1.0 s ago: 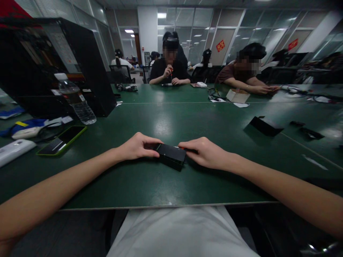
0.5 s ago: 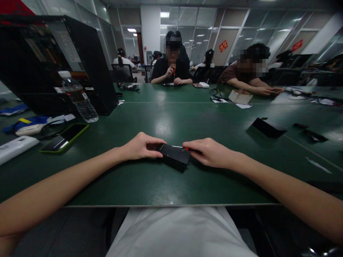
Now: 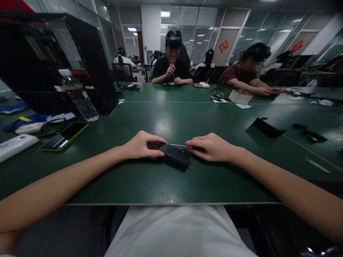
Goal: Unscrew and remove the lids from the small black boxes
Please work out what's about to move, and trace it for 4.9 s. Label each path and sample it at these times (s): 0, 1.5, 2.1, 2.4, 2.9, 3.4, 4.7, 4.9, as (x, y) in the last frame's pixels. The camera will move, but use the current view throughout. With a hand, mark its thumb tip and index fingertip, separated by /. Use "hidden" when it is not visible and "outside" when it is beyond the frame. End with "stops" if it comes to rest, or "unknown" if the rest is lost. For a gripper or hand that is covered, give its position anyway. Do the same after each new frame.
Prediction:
flat black box lid: (176, 153) (177, 157) (177, 157) (177, 157) (177, 157) (177, 156) (174, 148) (171, 141)
left hand: (164, 156)/(168, 145) (165, 160)/(168, 147) (165, 161)/(167, 147) (165, 161)/(167, 148) (165, 161)/(167, 148) (163, 159)/(169, 148) (164, 145)/(168, 146) (164, 135)/(164, 140)
right hand: (192, 151)/(185, 148) (189, 172)/(177, 156) (191, 170)/(177, 155) (191, 170)/(178, 156) (190, 170)/(178, 156) (191, 170)/(178, 156) (188, 155)/(178, 149) (183, 150)/(176, 143)

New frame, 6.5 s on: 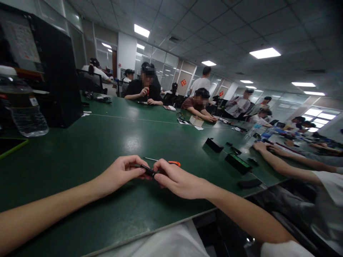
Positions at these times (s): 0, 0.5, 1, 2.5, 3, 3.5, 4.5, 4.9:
flat black box lid: (150, 171) (250, 154) hidden (239, 159) (238, 159) (238, 159) (239, 162) (241, 165)
small black box with circuit board: (213, 146) (213, 146) (213, 146) (213, 146) (213, 146) (213, 146) (191, 142) (139, 157)
flat black box lid: (215, 143) (215, 143) (215, 143) (215, 143) (215, 143) (215, 143) (192, 138) (139, 154)
left hand: (149, 172)/(149, 170) (150, 170)/(151, 170) (150, 170)/(150, 172) (149, 171)/(150, 175) (150, 172)/(150, 176) (151, 173)/(150, 177) (146, 168)/(148, 172) (139, 157)/(139, 142)
right hand: (154, 179)/(153, 177) (241, 154)/(241, 151) unknown

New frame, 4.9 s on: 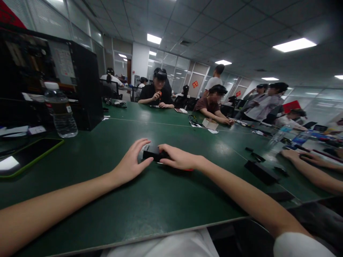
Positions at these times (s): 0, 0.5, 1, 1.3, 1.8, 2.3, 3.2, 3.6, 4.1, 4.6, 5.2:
orange and black screwdriver: (185, 169) (189, 167) (179, 147) (178, 149) (172, 151) (172, 150) (169, 152) stops
small black box with circuit board: (154, 158) (152, 170) (156, 177) (157, 179) stops
flat black box lid: (154, 154) (152, 164) (156, 170) (157, 172) stops
left hand: (152, 158)/(152, 143) (157, 167)/(158, 161) (162, 178)/(162, 169) (163, 181)/(164, 171) (164, 182)/(166, 171) (164, 182)/(166, 170) (164, 182)/(166, 170) (164, 182)/(165, 170) (163, 182)/(164, 169) (163, 170)/(167, 165) (168, 163)/(172, 167)
right hand: (162, 163)/(159, 153) (192, 169)/(189, 169) (182, 145)/(180, 144) (179, 145)/(179, 146) (176, 148)/(174, 150) (174, 147)/(172, 148) (166, 147)/(164, 150) (171, 147)/(162, 147) (168, 150)/(161, 148) (159, 147)/(155, 151) (175, 152)/(165, 156)

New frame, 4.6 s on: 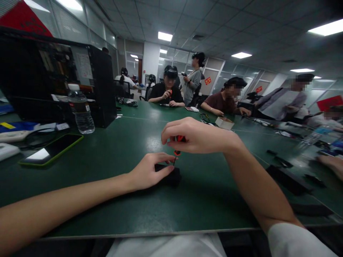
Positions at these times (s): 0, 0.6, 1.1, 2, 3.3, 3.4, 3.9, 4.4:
orange and black screwdriver: (178, 150) (180, 151) (178, 149) (173, 156) (171, 156) (172, 155) (173, 155) (174, 157)
left hand: (173, 168)/(178, 163) (178, 161)/(182, 166) (180, 156)/(180, 163) (175, 167)/(172, 174) (172, 168)/(170, 174) (172, 167)/(171, 174) (172, 167)/(171, 174) (174, 170)/(174, 174)
right hand: (170, 145)/(166, 149) (186, 150)/(176, 154) (183, 143)/(176, 140) (178, 149)/(175, 151) (182, 155)/(174, 158) (178, 154)/(171, 147) (175, 145)/(171, 138) (177, 157)/(178, 156)

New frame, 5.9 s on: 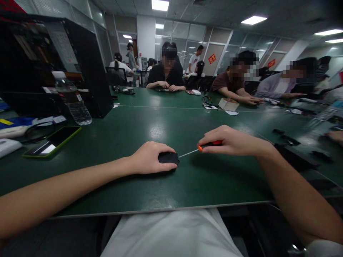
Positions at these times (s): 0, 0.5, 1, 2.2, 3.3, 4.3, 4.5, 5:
orange and black screwdriver: (201, 148) (202, 147) (191, 148) (183, 149) (176, 149) (178, 144) stops
flat black box lid: (167, 156) (167, 157) (167, 157) (165, 156) (165, 155) (157, 140) stops
left hand: (176, 168)/(176, 155) (176, 167)/(176, 155) (175, 168)/(176, 156) (166, 166)/(170, 153) (166, 163)/(167, 151) (156, 133)/(160, 136) (154, 134)/(159, 133) (157, 139)/(158, 136)
right hand: (204, 152)/(198, 151) (203, 152)/(199, 150) (186, 150)/(200, 139) (183, 154)/(179, 148) (178, 154)/(172, 151) (181, 147)/(179, 144) stops

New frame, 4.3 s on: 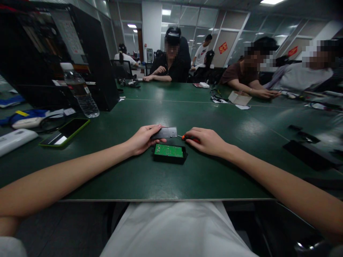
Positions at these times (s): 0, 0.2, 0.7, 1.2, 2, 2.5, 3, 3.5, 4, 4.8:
small black box with circuit board: (170, 154) (170, 154) (170, 154) (168, 154) (263, 123) (268, 129) stops
flat black box lid: (163, 133) (164, 132) (166, 132) (167, 134) (170, 136) (180, 141) (182, 143) (222, 108) (286, 99) (269, 124)
left hand: (162, 126)/(166, 129) (160, 127)/(165, 126) (162, 131)/(163, 129) (167, 133)/(163, 129) (168, 133)/(166, 131) (175, 141)/(179, 140) (176, 144)/(179, 137) (178, 146)/(178, 150) (177, 148)/(178, 152) (178, 149)/(178, 154)
right hand: (188, 141)/(185, 138) (187, 141)/(184, 138) (187, 141)/(184, 138) (171, 166)/(163, 144) (258, 121)/(263, 116) (201, 121)/(198, 123) (188, 141)/(188, 142) (220, 108)/(217, 111) (272, 102)/(285, 103) (261, 121)/(269, 124)

